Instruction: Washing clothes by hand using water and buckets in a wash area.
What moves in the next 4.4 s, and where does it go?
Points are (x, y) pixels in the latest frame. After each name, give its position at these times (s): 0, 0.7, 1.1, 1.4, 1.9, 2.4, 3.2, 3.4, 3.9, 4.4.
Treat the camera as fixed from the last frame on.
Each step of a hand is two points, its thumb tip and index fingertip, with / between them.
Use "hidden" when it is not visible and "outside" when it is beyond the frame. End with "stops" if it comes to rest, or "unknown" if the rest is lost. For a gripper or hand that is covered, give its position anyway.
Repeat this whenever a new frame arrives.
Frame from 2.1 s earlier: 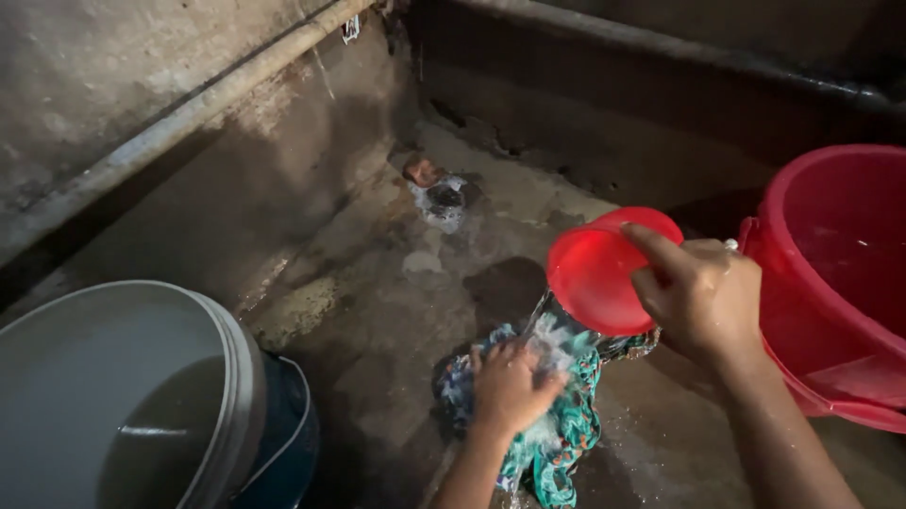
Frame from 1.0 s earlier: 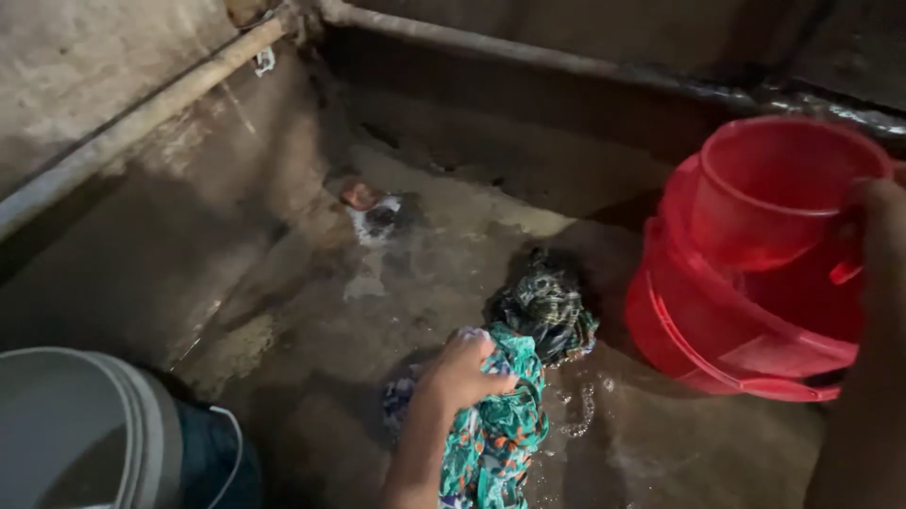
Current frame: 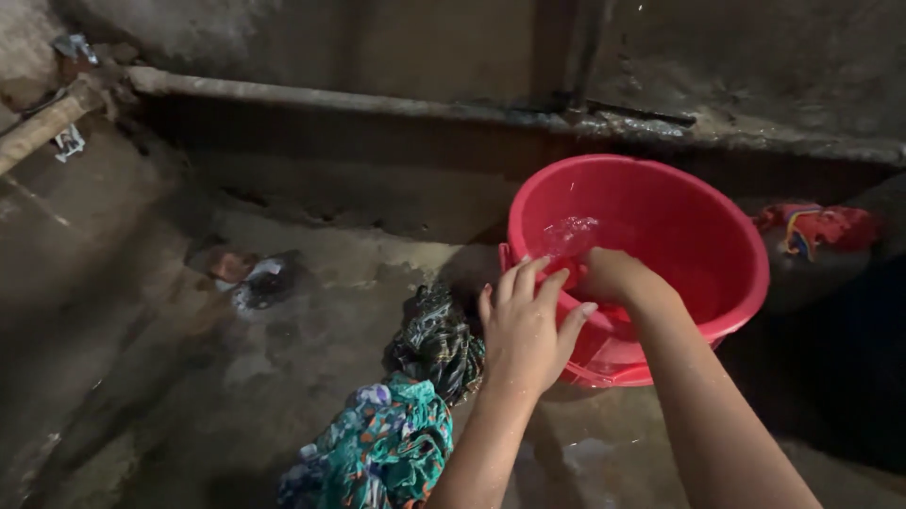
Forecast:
red plastic mug: (573, 276) (584, 255) (586, 201) (499, 224) (272, 390) (261, 384) (260, 383) (400, 377) (504, 394) (483, 423)
teal floral garment: (375, 450) (375, 450) (375, 450) (375, 450) (383, 484) (379, 461) (373, 486) (365, 486) (362, 480) (380, 477)
left hand: (591, 307)/(561, 273) (580, 314)/(563, 266) (538, 323)/(528, 284) (428, 339)/(430, 326) (405, 425)/(371, 398) (347, 393)/(329, 383) (409, 415)/(400, 410) (411, 426)/(403, 432) (430, 440)/(419, 443) (342, 407)/(334, 407)
right hand: (582, 284)/(576, 270) (620, 245)/(617, 249) (653, 199)/(649, 191) (593, 212)/(583, 184) (428, 321)/(419, 284) (431, 300)/(424, 262) (428, 317)/(417, 286) (488, 321)/(484, 301) (555, 345)/(546, 324) (450, 379)/(455, 366)

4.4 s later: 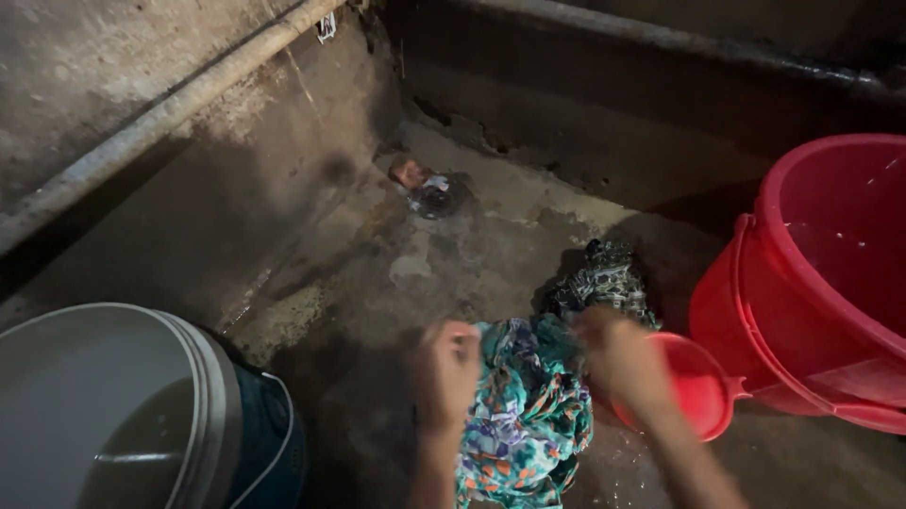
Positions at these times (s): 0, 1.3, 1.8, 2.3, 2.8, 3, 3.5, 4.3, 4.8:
teal floral garment: (518, 410) (501, 409) (511, 393) (506, 412) (495, 408) (515, 382) (501, 409) (523, 435) (525, 430)
left hand: (480, 337)/(471, 334) (501, 376)/(493, 371) (512, 367)/(509, 360) (514, 338)/(502, 323) (500, 345)/(481, 340) (500, 353)/(508, 357) (484, 348)/(477, 346) (489, 365)/(483, 364) (521, 434)/(501, 400)
right hand: (585, 345)/(590, 333) (521, 384)/(521, 372) (535, 363)/(526, 342) (524, 346)/(532, 325) (518, 347)/(533, 323) (522, 354)/(524, 350) (507, 343)/(521, 315) (500, 356)/(511, 345) (518, 452)/(529, 410)

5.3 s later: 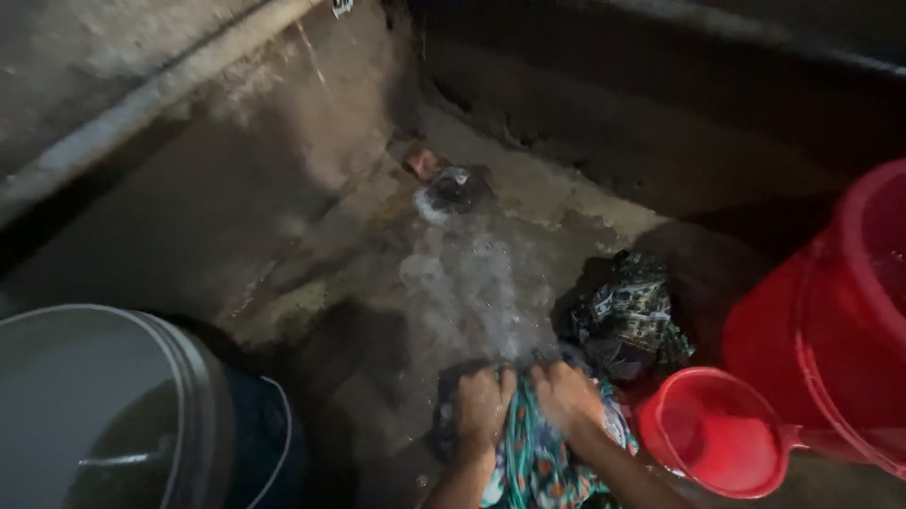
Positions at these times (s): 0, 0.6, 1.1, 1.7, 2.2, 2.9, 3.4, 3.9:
red plastic mug: (713, 433) (713, 433) (713, 433) (713, 433) (713, 433) (713, 433) (713, 433) (690, 444)
teal floral garment: (532, 445) (535, 419) (534, 445) (526, 448) (528, 442) (519, 414) stops
left hand: (512, 369)/(506, 377) (512, 382)/(497, 370) (503, 360)/(495, 346) (517, 397)/(503, 400) (500, 365)/(494, 372) (527, 368)/(517, 352) (541, 353)/(537, 341) (614, 375)/(613, 372)
right hand: (538, 371)/(541, 375) (540, 377)/(545, 376) (514, 372)/(519, 350) (540, 414)/(549, 421) (520, 366)/(531, 371) (539, 360)/(537, 354) (563, 350)/(561, 347) (681, 369)/(679, 368)

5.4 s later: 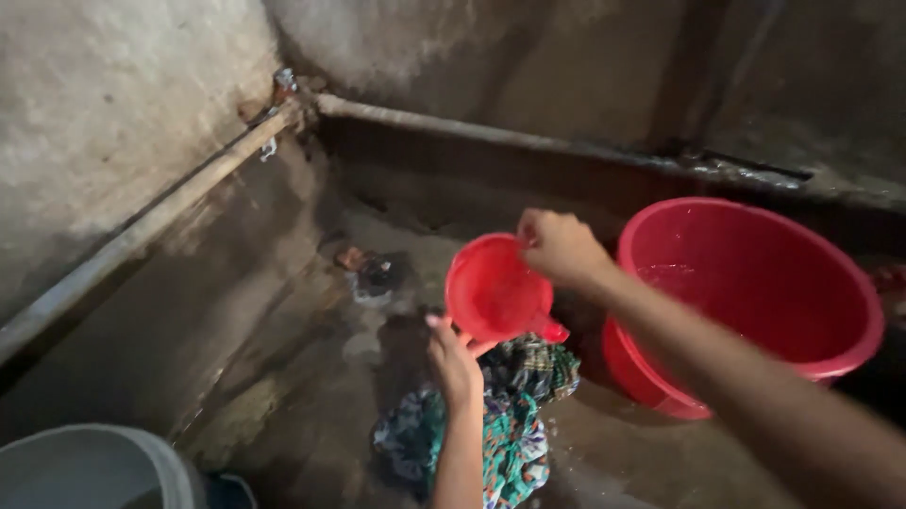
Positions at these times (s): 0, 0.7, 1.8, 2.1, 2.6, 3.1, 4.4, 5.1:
red plastic mug: (500, 290) (680, 218) (698, 345) (691, 349) (693, 294) hidden (505, 305) (486, 306)
teal floral garment: (467, 445) (467, 445) (467, 445) (467, 445) (467, 445) (467, 445) (456, 398) (476, 446)
left hand: (443, 316)/(465, 308) (616, 237)/(621, 251) (652, 279)/(637, 245) (655, 282)/(639, 246) (645, 276)/(640, 237) (496, 360)/(494, 348) (454, 340)/(422, 330) (479, 405)/(452, 378)
right hand: (526, 249)/(528, 235) (712, 235)/(735, 194) (681, 321)/(674, 311) (681, 342)/(658, 303) (739, 295)/(735, 272) unknown

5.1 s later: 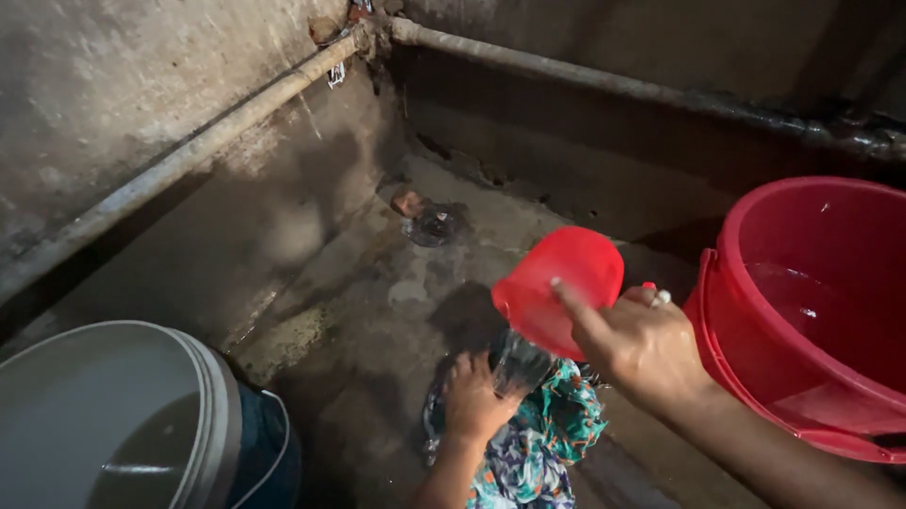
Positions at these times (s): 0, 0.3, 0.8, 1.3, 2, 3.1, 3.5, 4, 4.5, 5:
red plastic mug: (559, 287) (587, 293) (850, 226) (799, 332) (783, 347) (671, 303) (589, 356) (583, 333) (582, 341) (646, 377)
teal floral garment: (517, 431) (516, 417) (530, 413) (530, 413) (530, 413) (530, 413) (519, 451) (518, 450) (519, 449) (519, 440)
left hand: (522, 387)/(496, 355) (518, 394)/(497, 384) (711, 270)/(681, 243) (732, 283)/(698, 231) (735, 283)/(703, 234) (555, 327)/(554, 309) (509, 396)/(498, 392) (535, 454)/(520, 428) (517, 421)/(498, 416) (515, 418)/(497, 414)
right hand: (590, 328)/(564, 279) (635, 272)/(634, 255) outside (795, 324)/(817, 333) (812, 328)/(799, 316) (754, 305)/(731, 262) (628, 342)/(616, 294) (615, 344)/(596, 298) (635, 345)/(638, 320) (692, 406)/(714, 397)

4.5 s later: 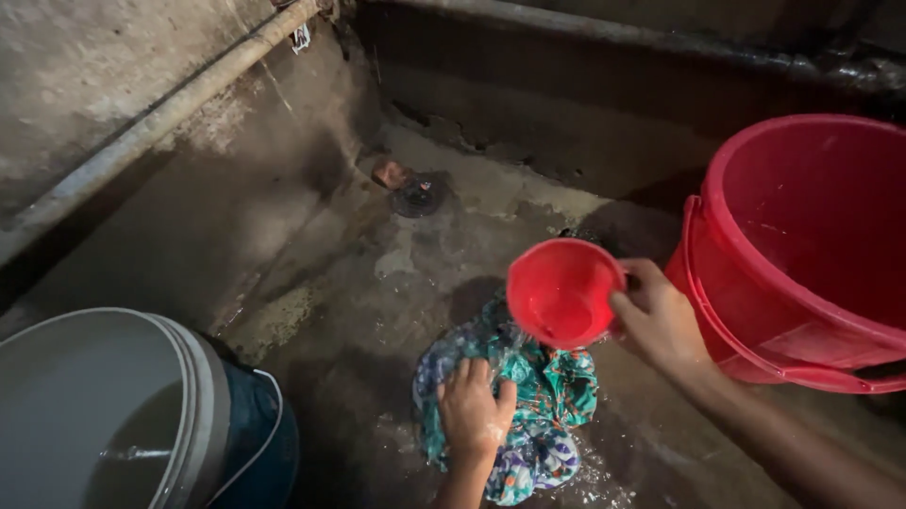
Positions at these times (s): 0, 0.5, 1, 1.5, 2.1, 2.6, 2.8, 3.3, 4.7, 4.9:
red plastic mug: (565, 293) (630, 328) (648, 351) (649, 365) stops
teal floral garment: (507, 399) (507, 391) (506, 395) (502, 394) (498, 399) (501, 395) (497, 370) (487, 405) (470, 368) (468, 362)
left hand: (506, 377)/(487, 374) (504, 375)/(486, 373) (504, 374)/(488, 372) (506, 372)/(489, 371) (502, 366)/(483, 365) (461, 350)/(461, 353) (443, 302)/(439, 299) (484, 328)/(482, 308) (473, 324)/(459, 311) (424, 316)/(408, 305)
right hand: (617, 294)/(619, 270) (674, 352)/(695, 343) (689, 376)/(714, 376) (691, 389)/(707, 358) (547, 370)/(528, 325) (506, 389)/(492, 340) (520, 351)/(523, 310) (457, 309)/(476, 262) (489, 322)/(493, 306) (500, 316)/(517, 292)

